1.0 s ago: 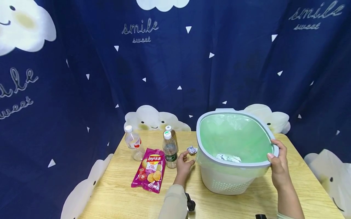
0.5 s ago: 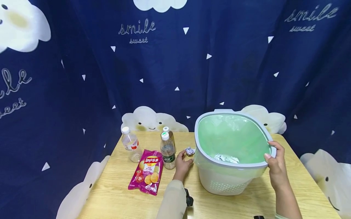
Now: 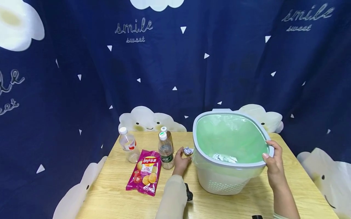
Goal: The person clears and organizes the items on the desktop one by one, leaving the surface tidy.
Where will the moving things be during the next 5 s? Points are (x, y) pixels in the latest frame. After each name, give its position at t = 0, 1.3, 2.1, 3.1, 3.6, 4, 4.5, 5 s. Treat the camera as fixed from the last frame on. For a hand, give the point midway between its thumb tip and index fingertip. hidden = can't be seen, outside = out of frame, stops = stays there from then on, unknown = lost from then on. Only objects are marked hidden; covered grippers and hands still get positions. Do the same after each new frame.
crumpled paper ball: (188, 151) (188, 152) (188, 155) (186, 162) (183, 164) (180, 163) (179, 161) (174, 156)
left hand: (188, 152) (189, 153) (191, 156) (190, 163) (186, 163) (181, 162) (179, 162) (175, 158)

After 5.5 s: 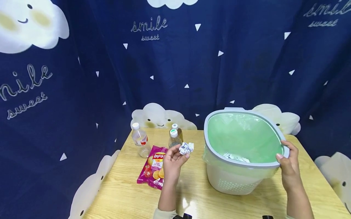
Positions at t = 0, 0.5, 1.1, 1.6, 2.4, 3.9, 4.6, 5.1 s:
crumpled paper ball: (186, 148) (189, 144) (192, 140) (195, 136) (199, 125) (220, 107) (225, 106) (226, 114)
left hand: (186, 150) (189, 145) (192, 141) (195, 138) (199, 126) (220, 107) (226, 106) (227, 113)

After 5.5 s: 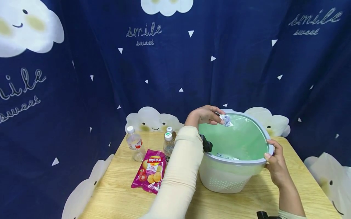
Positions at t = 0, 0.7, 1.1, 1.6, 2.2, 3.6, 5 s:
left hand: (226, 119) (227, 116) (224, 115) (218, 122) (213, 127) (186, 146) (169, 144)

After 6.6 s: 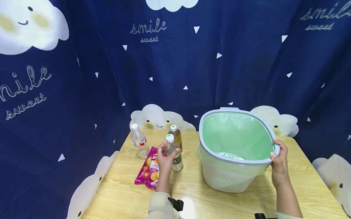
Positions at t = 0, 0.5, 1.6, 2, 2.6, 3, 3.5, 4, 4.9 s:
clear water bottle with green label: (174, 153) (177, 158) (173, 147) (172, 145) (171, 140) (172, 130) (177, 116) (183, 104) (198, 99)
left hand: (173, 146) (176, 150) (171, 141) (171, 139) (169, 134) (171, 124) (176, 108) (181, 95) (198, 86)

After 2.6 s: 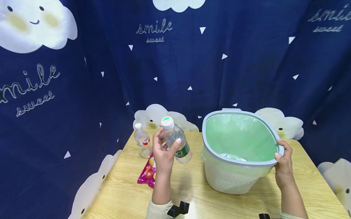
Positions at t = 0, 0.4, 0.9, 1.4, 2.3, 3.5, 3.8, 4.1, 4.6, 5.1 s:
clear water bottle with green label: (177, 141) (179, 130) (184, 116) (190, 104) (205, 100) (224, 104) (223, 112) (229, 117) (237, 127) (236, 150)
left hand: (173, 134) (176, 124) (182, 108) (186, 95) (204, 87) (227, 90) (228, 96) (235, 102) (247, 114) (245, 116)

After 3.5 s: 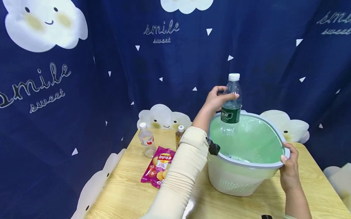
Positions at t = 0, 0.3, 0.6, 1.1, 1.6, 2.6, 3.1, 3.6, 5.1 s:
clear water bottle with green label: (231, 105) (229, 113) (236, 118) (244, 128) (243, 152) stops
left hand: (233, 92) (233, 97) (241, 103) (253, 115) (251, 118) (243, 118) (230, 122) (216, 128) (196, 143)

